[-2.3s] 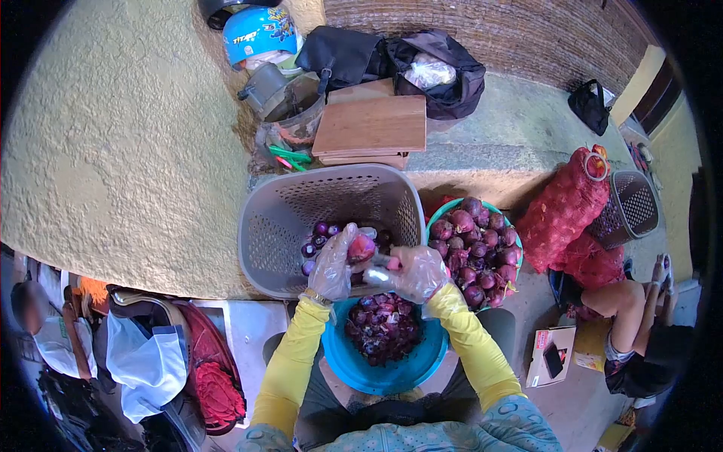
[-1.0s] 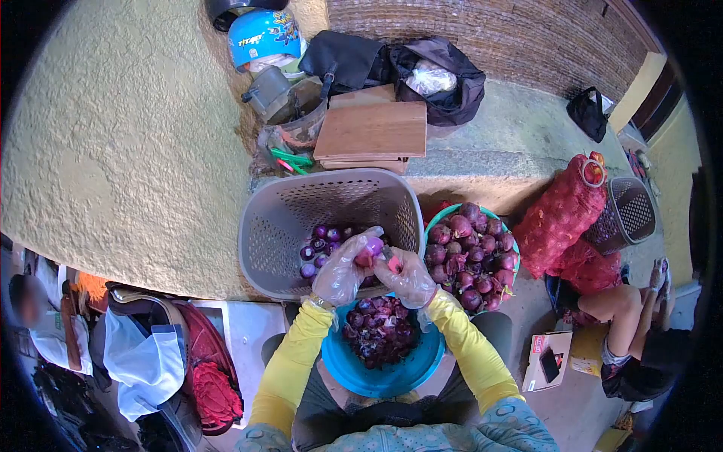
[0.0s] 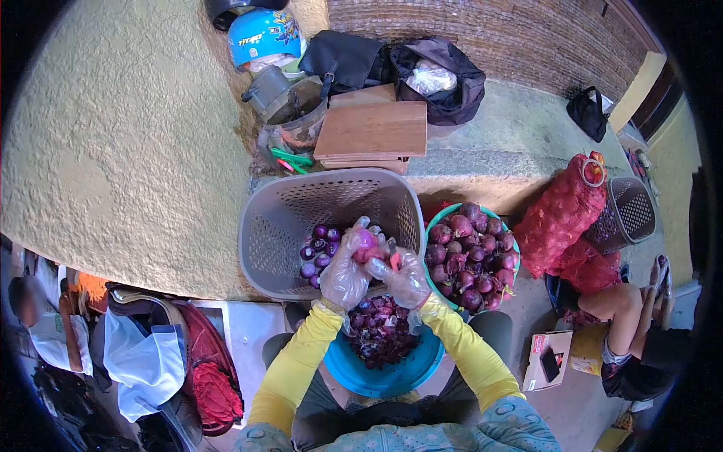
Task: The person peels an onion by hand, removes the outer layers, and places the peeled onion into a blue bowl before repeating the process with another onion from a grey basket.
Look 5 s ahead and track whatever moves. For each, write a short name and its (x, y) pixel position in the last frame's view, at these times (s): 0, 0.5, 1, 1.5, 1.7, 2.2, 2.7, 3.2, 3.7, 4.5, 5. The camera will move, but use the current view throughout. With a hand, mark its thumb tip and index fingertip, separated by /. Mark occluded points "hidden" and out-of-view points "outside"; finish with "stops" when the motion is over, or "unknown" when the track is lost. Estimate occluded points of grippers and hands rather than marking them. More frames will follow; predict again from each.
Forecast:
purple onion: (365, 245) (344, 238) (340, 239) (349, 245) (350, 245) (351, 244) (349, 244) (361, 261) (365, 270) stops
pink utility knife: (394, 259) (393, 314) (387, 318) (377, 259) (374, 255) (374, 253) (376, 254) (395, 259) (393, 269) stops
left hand: (354, 236)/(366, 221) (326, 227)/(350, 214) (317, 224)/(347, 217) (329, 226)/(358, 229) (329, 227)/(359, 226) (328, 228)/(358, 230) (325, 226)/(358, 226) (350, 230)/(376, 243) (366, 241)/(379, 256) stops
right hand: (371, 264)/(372, 260) (382, 329)/(384, 324) (381, 328)/(378, 321) (376, 274)/(363, 252) (373, 270)/(365, 245) (372, 269)/(365, 241) (378, 269)/(368, 246) (381, 274)/(392, 255) (375, 292)/(393, 268) (381, 291)/(394, 278) (376, 287)/(392, 266)

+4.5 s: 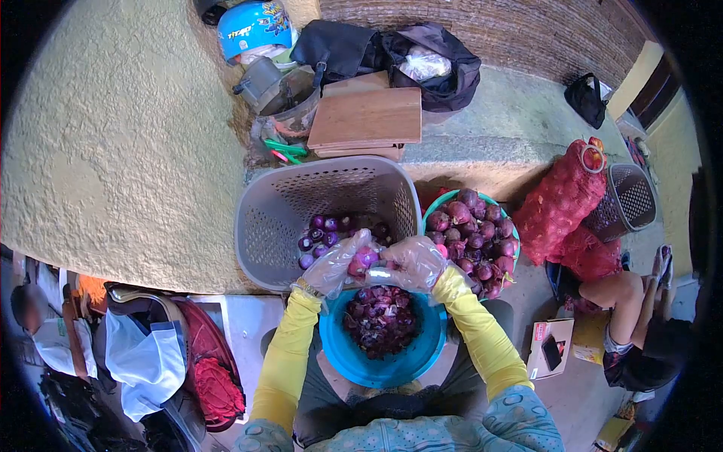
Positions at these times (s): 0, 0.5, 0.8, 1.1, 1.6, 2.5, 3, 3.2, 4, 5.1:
purple onion: (363, 260) (361, 257) (361, 260) (361, 261) (361, 260) (365, 253) (364, 250) (362, 259) (341, 246) (354, 252)
pink utility knife: (391, 263) (389, 259) (389, 262) (390, 263) (391, 268) (391, 255) (398, 263) (399, 271) (412, 303) (388, 258)
left hand: (362, 231)/(376, 249) (358, 228)/(372, 247) (361, 230)/(373, 253) (365, 232)/(376, 257) (358, 228)/(373, 250) (359, 226)/(378, 241) (352, 222)/(380, 232) (356, 227)/(381, 236) (324, 224)/(350, 225) (342, 227)/(367, 224)
right hand: (378, 280)/(391, 266) (373, 276)/(389, 254) (376, 275)/(389, 259) (379, 271)/(386, 264) (374, 281)/(391, 272) (374, 267)/(380, 247) (374, 279)/(382, 267) (373, 290)/(379, 277) (369, 343)/(383, 325) (368, 282)/(384, 265)

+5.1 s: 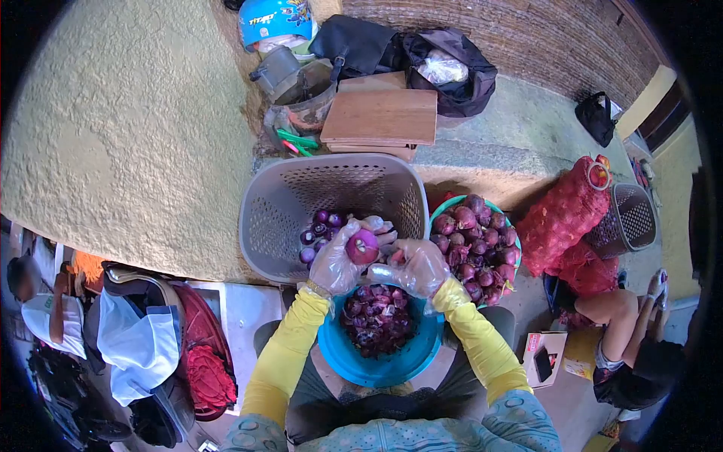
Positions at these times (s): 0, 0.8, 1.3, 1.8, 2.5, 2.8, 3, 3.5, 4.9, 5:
pink utility knife: (395, 257) (395, 261) (397, 256) (395, 259) (399, 274) (395, 264) (396, 254) (394, 253) (406, 247) (405, 248)
left hand: (353, 222)/(377, 221) (367, 229)/(390, 234) (365, 226)/(389, 227) (365, 227)/(388, 229) (354, 222)/(379, 224) (356, 222)/(374, 219) (355, 221)/(370, 215) (363, 222)/(369, 215) (367, 228)/(385, 224) (368, 228)/(386, 226)
right hand: (374, 279)/(391, 263) (377, 273)/(382, 259) (377, 270)/(389, 249) (381, 268)/(392, 267) (374, 292)/(388, 278) (373, 281)/(388, 264) (373, 264)/(386, 251) (373, 256)/(384, 247) (391, 260)/(408, 246) (390, 261)/(407, 247)

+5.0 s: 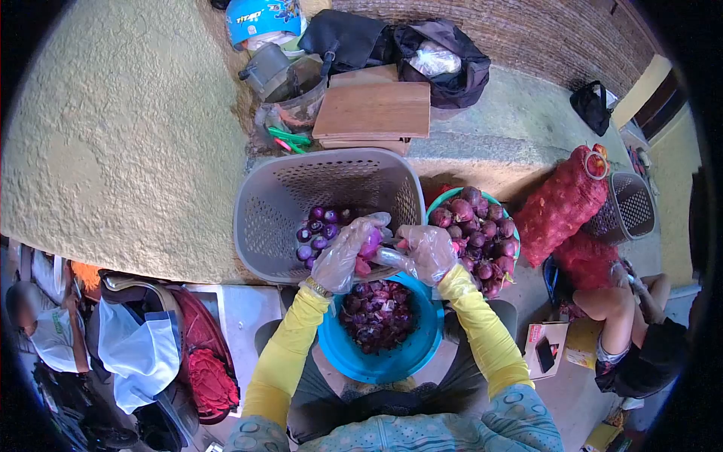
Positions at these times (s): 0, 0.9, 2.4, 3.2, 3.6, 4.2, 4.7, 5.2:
purple onion: (368, 242) (369, 242) (366, 238) (374, 242) (374, 241) (368, 232) (361, 230) (344, 230)
pink utility knife: (402, 244) (402, 253) (400, 257) (398, 246) (399, 247) (408, 263) (415, 278) (421, 285)
left hand: (363, 225)/(382, 222) (362, 225)/(384, 226) (360, 221)/(374, 219) (362, 228)/(381, 222) (366, 231)/(382, 225) (352, 217)/(371, 211) (343, 211)/(372, 213) (331, 209)/(366, 207)
right hand: (387, 258)/(404, 243) (382, 263)/(398, 257) (376, 277)/(392, 254) (376, 263)/(402, 248) (379, 260)/(397, 251) (378, 285)/(389, 268) (382, 320)/(395, 294) (386, 319)/(405, 299)

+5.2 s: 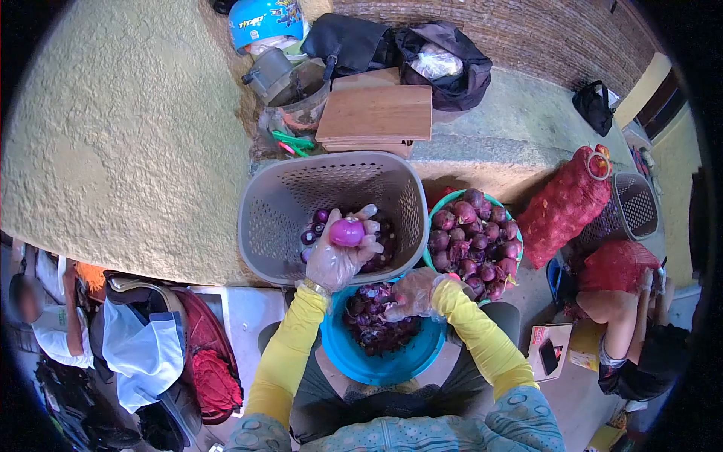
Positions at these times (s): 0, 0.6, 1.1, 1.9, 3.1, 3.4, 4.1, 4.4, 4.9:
unpeeled red onion: hidden hidden hidden hidden (369, 298) (382, 309) (390, 321) stops
pink utility knife: (424, 287) (423, 292) hidden hidden (416, 355) (421, 347) (419, 342) (417, 342) (414, 340)
left hand: (334, 211)/(368, 210) (331, 217)/(358, 221) (335, 221)/(354, 220) (339, 220)/(356, 220) (379, 316)/(369, 275) (395, 328)/(380, 285) (400, 340)/(384, 295) stops
right hand: (388, 320)/(408, 301) (398, 307)/(406, 299) (460, 233)/(465, 230) (455, 213)/(475, 194) (413, 344)/(407, 331) (423, 351)/(416, 334) (421, 359)/(426, 334) stops

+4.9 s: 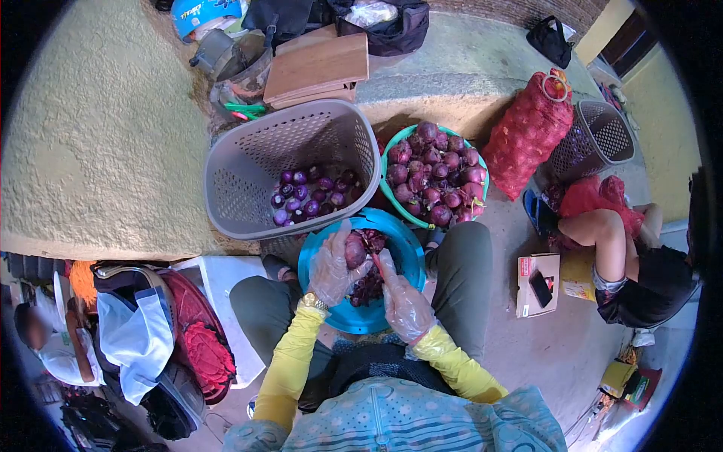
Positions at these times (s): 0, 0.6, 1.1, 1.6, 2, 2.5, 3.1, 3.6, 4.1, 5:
unpeeled red onion: (354, 251) (351, 245) (343, 245) (343, 245) (339, 242) (308, 221) (313, 197) (311, 194) (309, 192) (321, 206)
pink utility knife: (380, 267) (376, 270) (380, 265) (376, 266) (377, 265) (383, 247) (363, 187) (354, 191) (358, 188) (351, 189)
left hand: (369, 265)/(345, 221) (365, 259)/(340, 219) (359, 258)/(332, 224) (362, 257)/(333, 226) (354, 252)/(324, 223) (288, 219)/(305, 204) (290, 185)/(318, 179) (283, 181)/(316, 176) (282, 182)/(312, 175) (299, 183)/(332, 184)
right hand: (388, 289)/(388, 252) (384, 292)/(385, 256) (386, 289)/(392, 249) (386, 296)/(381, 253) (383, 291)/(383, 253) (388, 250)/(373, 246) (369, 197)/(360, 200) (357, 189)/(351, 208) (363, 185)/(359, 207) (337, 220)/(357, 192)

